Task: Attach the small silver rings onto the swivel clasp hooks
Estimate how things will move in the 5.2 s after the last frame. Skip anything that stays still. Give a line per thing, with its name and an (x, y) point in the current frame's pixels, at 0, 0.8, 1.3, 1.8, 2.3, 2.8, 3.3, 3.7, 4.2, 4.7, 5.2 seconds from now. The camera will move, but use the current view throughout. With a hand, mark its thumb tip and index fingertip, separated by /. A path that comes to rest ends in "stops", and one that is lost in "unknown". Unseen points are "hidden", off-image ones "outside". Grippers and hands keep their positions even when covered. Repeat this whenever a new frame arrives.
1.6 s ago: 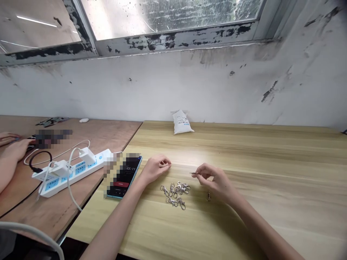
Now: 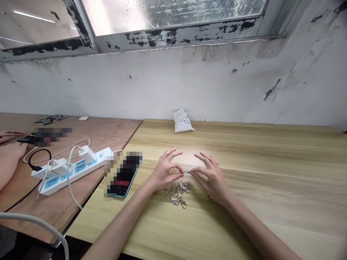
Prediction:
silver swivel clasp hook: (189, 172) (187, 172) (186, 172) (188, 175) (186, 181) stops
silver swivel clasp hook: (209, 198) (209, 198) (209, 198) (209, 198) (209, 198) (201, 183) (195, 172) (191, 171) stops
small silver ring: (184, 173) hidden hidden hidden hidden (175, 171) (182, 170) (185, 171) stops
left hand: (183, 175)/(182, 175) (189, 174)/(189, 174) (185, 171)/(184, 171) (179, 174)/(181, 170) (167, 165)/(167, 167) (176, 171)/(174, 173) (179, 169)/(180, 170) (183, 171)/(182, 173) (183, 170)/(183, 173) (182, 171)/(180, 174) (185, 172)/(183, 175)
right hand: (194, 172)/(191, 173) (188, 175)/(181, 172) (188, 175)/(183, 176) (193, 175)/(191, 180) (208, 188)/(206, 189) (213, 197)/(213, 199) (198, 172)/(197, 174) (195, 172)/(193, 172) (194, 173)/(192, 173) stops

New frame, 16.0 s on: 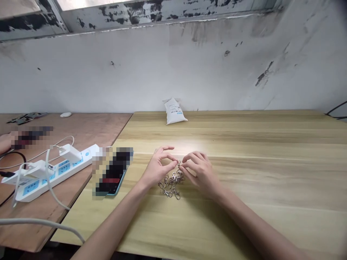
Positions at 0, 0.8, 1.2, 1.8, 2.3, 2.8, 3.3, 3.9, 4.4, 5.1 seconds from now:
silver swivel clasp hook: (179, 173) (179, 173) (179, 173) (179, 173) (179, 173) (179, 173) (179, 172) (181, 168) (181, 163) (179, 164)
silver swivel clasp hook: (180, 165) (183, 161) (182, 161) (184, 161) (182, 161) (187, 158) stops
left hand: (178, 162)/(177, 164) (180, 164)/(179, 167) (178, 161)/(177, 163) (176, 163)/(176, 166) (173, 162)/(174, 164) (173, 161)/(173, 163) (167, 160)/(168, 160) (179, 168)/(182, 169) (178, 164)/(181, 165) (176, 163)/(177, 165)
right hand: (182, 166)/(182, 169) (187, 161)/(185, 161) (186, 162)/(184, 163) (188, 159)/(187, 161) (186, 161)/(184, 162) (191, 157)/(190, 159) (181, 173)/(182, 174) (182, 168)/(183, 170) (184, 163)/(181, 164) (183, 166)/(179, 166)

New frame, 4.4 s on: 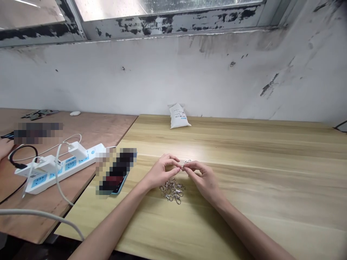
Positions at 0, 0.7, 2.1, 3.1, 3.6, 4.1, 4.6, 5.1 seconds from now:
silver swivel clasp hook: (183, 168) (181, 168) (187, 160) (189, 158) stops
small silver ring: (181, 167) (179, 168) (164, 158) stops
silver swivel clasp hook: hidden hidden hidden (175, 181) (179, 175) (179, 172) (187, 167) (181, 172)
left hand: (180, 168)/(183, 169) (178, 167)/(179, 169) (161, 158)/(162, 160) (173, 177)/(172, 179) (178, 175)/(179, 177) (177, 172)/(177, 175) (178, 180)/(179, 180) (178, 172)/(181, 173)
right hand: (186, 167)/(183, 168) (185, 170)/(181, 170) (192, 161)/(188, 160) (180, 184)/(178, 184) (182, 175)/(179, 177) (182, 175)/(177, 174) (189, 169)/(188, 171) (184, 174)/(179, 173)

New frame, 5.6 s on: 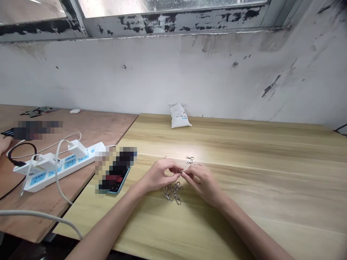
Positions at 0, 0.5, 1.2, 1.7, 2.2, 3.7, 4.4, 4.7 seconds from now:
left hand: (180, 175)/(184, 173) (183, 175)/(186, 173) (181, 172)/(180, 172) (179, 172)/(184, 175) (182, 175)/(186, 178) (183, 172)/(185, 172) (178, 166)/(177, 168) (180, 166)/(179, 169)
right hand: (184, 173)/(184, 179) (187, 173)/(182, 175) (187, 171)/(185, 172) (185, 170)/(185, 171) (186, 170)/(187, 173) (187, 169)/(189, 170) (188, 175)/(187, 176) (185, 169)/(179, 167)

